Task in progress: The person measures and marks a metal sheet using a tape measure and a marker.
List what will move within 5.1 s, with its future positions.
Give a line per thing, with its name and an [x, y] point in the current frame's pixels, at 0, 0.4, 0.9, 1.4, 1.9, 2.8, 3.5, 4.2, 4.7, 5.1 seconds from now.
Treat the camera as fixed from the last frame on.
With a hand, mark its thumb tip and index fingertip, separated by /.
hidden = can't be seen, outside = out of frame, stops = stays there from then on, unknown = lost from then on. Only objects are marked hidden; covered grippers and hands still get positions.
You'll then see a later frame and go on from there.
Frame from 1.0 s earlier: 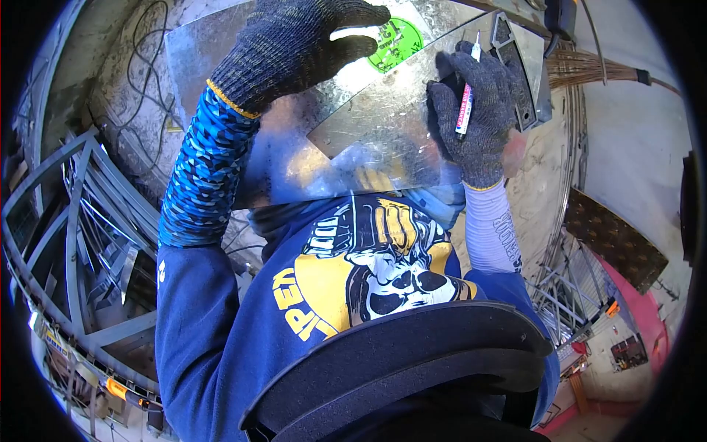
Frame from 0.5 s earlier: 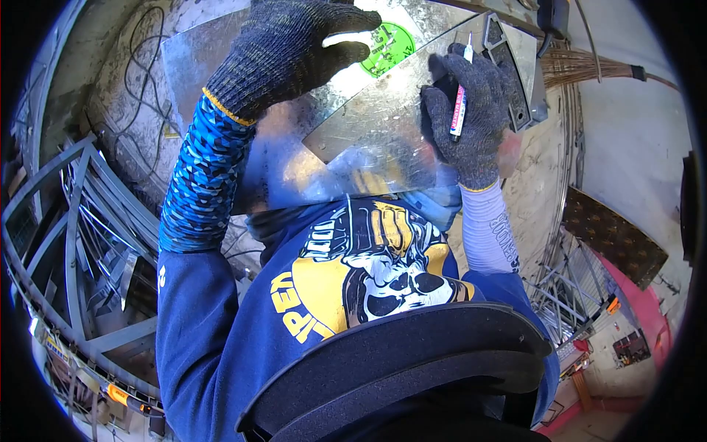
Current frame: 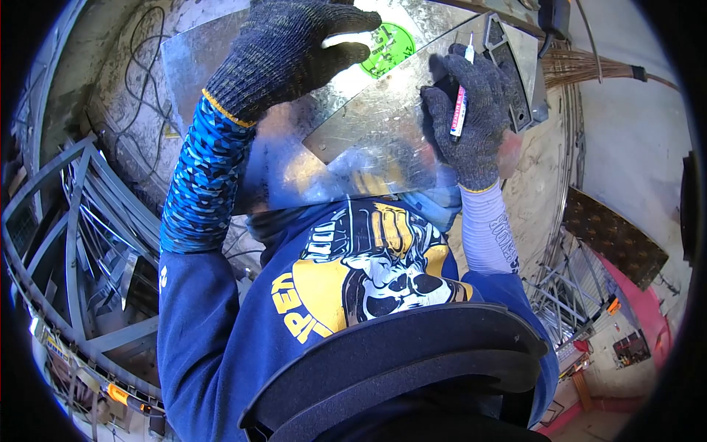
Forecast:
white marker pen with pink label: [461, 102] [460, 101] [450, 99] [451, 100] [449, 99] [520, 71] [379, 24] [410, 1] outside outside
left hand: [361, 54]/[368, 25] [359, 53]/[366, 25] [359, 53]/[368, 25] [358, 53]/[368, 23] [390, 153]/[408, 101] [414, 140]/[407, 81] stops
right hand: [424, 89]/[448, 62] [426, 89]/[446, 62] [429, 93]/[430, 72] [429, 99]/[430, 74] [431, 101]/[428, 73] [476, 57]/[474, 28] [346, 62]/[363, 58] [380, 24]/[398, 34] [403, 10]/[425, 22] [412, 6]/[432, 18]

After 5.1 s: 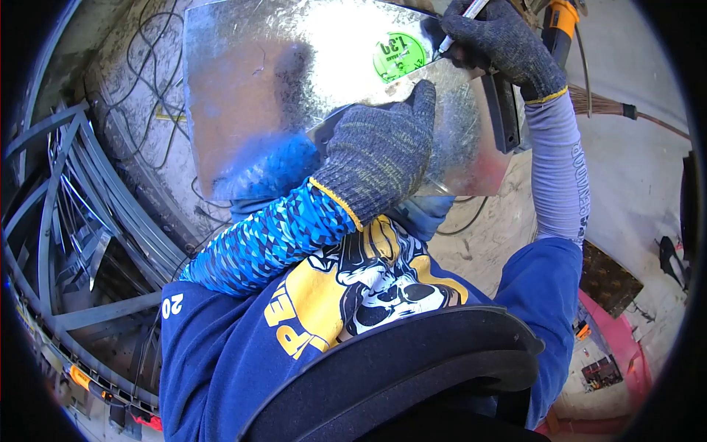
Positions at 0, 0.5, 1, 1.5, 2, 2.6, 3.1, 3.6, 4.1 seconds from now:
white marker pen with pink label: [465, 19] [473, 18] [499, 48] [494, 48] [489, 45] [502, 45] [426, 66] [429, 63] [435, 55]
right hand: [434, 23]/[448, 36] [448, 21]/[453, 34] [472, 52]/[468, 37] [467, 55]/[465, 39] [463, 54]/[459, 40] [477, 51]/[470, 36] [410, 89]/[399, 69] [414, 85]/[400, 66] [419, 78]/[404, 58]

